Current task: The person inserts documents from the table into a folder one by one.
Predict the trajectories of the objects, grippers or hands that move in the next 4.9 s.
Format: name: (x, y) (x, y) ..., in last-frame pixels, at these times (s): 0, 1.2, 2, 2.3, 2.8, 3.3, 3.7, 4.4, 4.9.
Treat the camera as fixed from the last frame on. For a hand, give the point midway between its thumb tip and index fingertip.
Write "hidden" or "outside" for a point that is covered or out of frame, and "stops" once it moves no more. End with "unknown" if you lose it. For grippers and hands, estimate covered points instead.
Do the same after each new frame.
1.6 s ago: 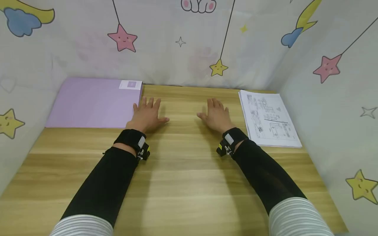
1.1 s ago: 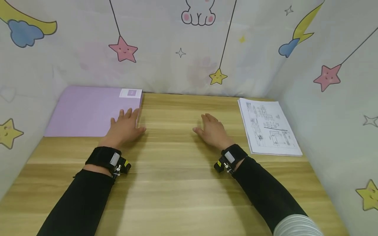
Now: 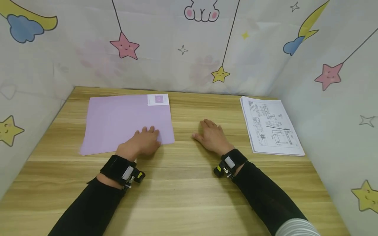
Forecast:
purple folder: (129, 123) (152, 134) (169, 141) (180, 134) (185, 132) (190, 131) (196, 129) (194, 133) (179, 134)
left hand: (157, 136) (147, 133) (151, 132) (156, 143) (166, 153) (166, 150) (172, 143) (176, 132) (137, 114)
right hand: (194, 128) (188, 141) (192, 138) (205, 124) (205, 124) (212, 121) (223, 113) (179, 125) (163, 140)

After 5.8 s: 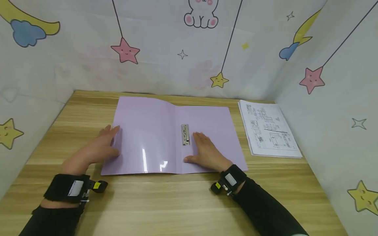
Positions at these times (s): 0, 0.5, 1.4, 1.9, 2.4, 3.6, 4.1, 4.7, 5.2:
purple folder: (176, 138) (173, 139) (170, 142) (168, 143) stops
left hand: (117, 138) (160, 140) (164, 141) (166, 140) unknown
right hand: (187, 145) (184, 147) (183, 145) (181, 140) (180, 138) (181, 135) (187, 132) (194, 145) (192, 147)

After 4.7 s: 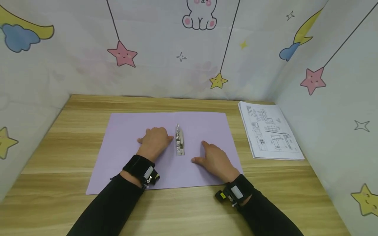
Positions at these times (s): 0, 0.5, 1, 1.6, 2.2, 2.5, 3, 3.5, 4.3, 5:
purple folder: (168, 149) (166, 151) (158, 152) (152, 153) stops
drawing sheet with black line: (270, 130) (270, 130) (270, 130) (270, 130) (270, 130) (270, 130) (271, 130) (265, 132) (261, 134) (243, 130)
stack of white documents: (270, 131) (270, 131) (270, 131) (270, 131) (270, 131) (270, 131) (271, 131) (266, 133) (262, 135) (244, 132)
left hand: (165, 136) (163, 146) (156, 147) stops
right hand: (195, 150) (193, 151) (184, 151) (181, 151) (194, 145) (216, 137) (245, 140) (242, 144) (234, 149) (219, 143)

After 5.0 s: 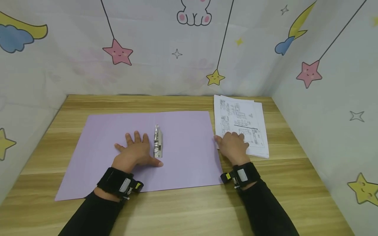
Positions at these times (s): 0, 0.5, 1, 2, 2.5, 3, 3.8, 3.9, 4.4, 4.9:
drawing sheet with black line: (240, 125) (239, 124) (238, 125) (243, 116) (200, 125) (189, 137) (186, 140) stops
right hand: (217, 139) (242, 139) (251, 140) (259, 129) (221, 142) (210, 150) (204, 152) stops

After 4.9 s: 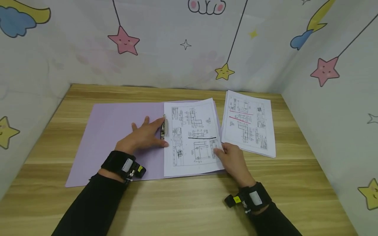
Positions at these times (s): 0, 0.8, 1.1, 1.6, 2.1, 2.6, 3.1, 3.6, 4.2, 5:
right hand: (211, 149) (211, 145) (209, 144) (209, 145) (208, 148) (228, 141) (235, 142) (250, 136) (264, 140) (269, 139)

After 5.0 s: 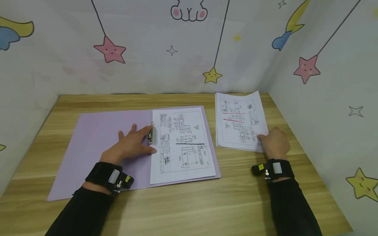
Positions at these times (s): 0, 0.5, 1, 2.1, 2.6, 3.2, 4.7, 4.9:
drawing sheet with red lines: (240, 121) (241, 120) (240, 112) (188, 138) (182, 139) stops
right hand: (259, 137) (262, 132) (256, 129) (211, 150) (208, 150) (205, 152) (206, 148) (206, 148)

